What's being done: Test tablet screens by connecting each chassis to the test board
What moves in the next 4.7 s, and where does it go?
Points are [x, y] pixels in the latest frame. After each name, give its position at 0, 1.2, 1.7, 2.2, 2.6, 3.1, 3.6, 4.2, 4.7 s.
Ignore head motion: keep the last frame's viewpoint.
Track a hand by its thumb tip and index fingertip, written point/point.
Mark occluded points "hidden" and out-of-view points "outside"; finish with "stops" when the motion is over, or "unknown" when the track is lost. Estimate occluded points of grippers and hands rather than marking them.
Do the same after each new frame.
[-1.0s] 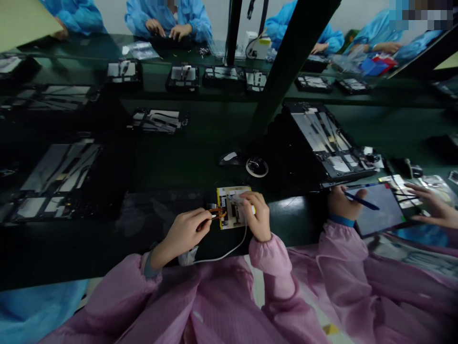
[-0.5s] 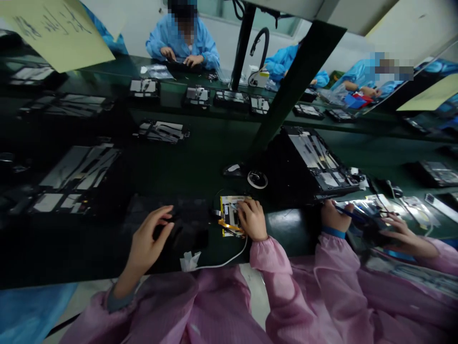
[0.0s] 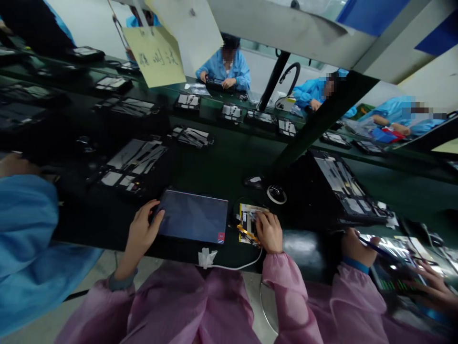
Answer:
black tablet screen: [193, 217] [194, 227] [197, 223] [195, 223] [194, 224] [192, 224] [192, 224] [190, 220] [192, 219]
left hand: [162, 212]/[159, 203] [155, 201]/[159, 201] [155, 198]/[161, 198] [154, 200]/[159, 197] stops

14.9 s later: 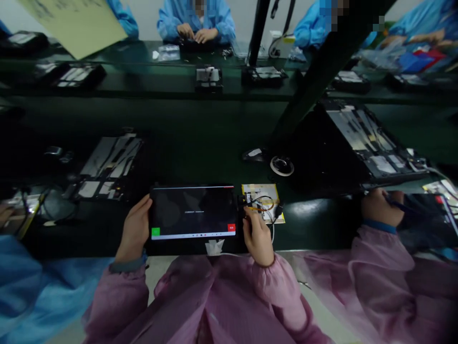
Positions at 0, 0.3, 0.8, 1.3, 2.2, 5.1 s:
right hand: [246, 220]/[242, 209] [242, 221]/[243, 208] [236, 220]/[243, 207] [233, 217]/[242, 206] [241, 213]/[242, 206] [242, 207]/[244, 209]

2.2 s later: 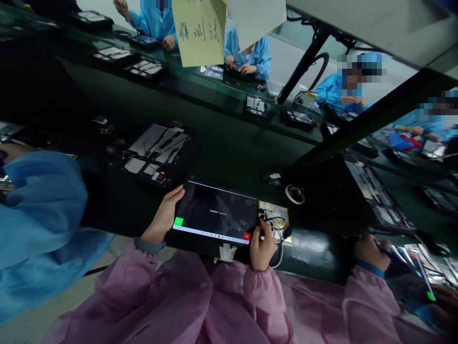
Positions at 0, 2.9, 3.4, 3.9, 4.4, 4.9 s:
black tablet screen: [216, 212] [228, 213] [224, 213] [214, 213] [217, 211] [221, 210]

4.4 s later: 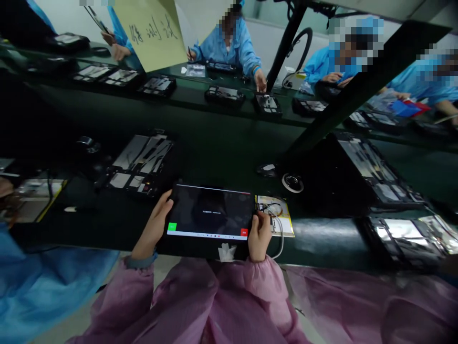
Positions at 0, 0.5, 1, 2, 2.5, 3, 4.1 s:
translucent film sheet: hidden hidden hidden hidden hidden [316, 230] [268, 229]
left hand: [172, 200]/[173, 190] [182, 217]/[180, 188] [182, 224]/[181, 186] [181, 201]/[179, 188] [174, 200]/[178, 205] [175, 198]/[179, 199] [185, 204]/[184, 195]
right hand: [256, 216]/[256, 213] [260, 216]/[259, 213] [262, 215]/[262, 213] [258, 214]/[259, 212] [263, 214]/[261, 212] [299, 225]/[299, 215] [300, 226]/[302, 225]

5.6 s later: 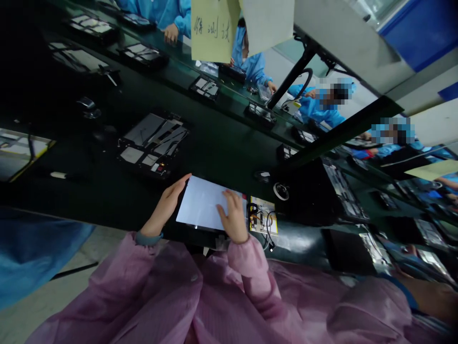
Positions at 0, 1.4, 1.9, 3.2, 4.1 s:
black tablet screen: [211, 205] [233, 211] stops
yellow-edged test board: [263, 216] [263, 217] [266, 219] [273, 220] [263, 217]
left hand: [185, 182]/[190, 175] [218, 207]/[219, 195] [268, 217]/[267, 215] [270, 209]/[270, 202] [247, 208]/[245, 209]
right hand: [221, 205]/[221, 193] [271, 229]/[268, 221] [288, 248]/[285, 233] [290, 223]/[281, 231] [251, 212]/[252, 212]

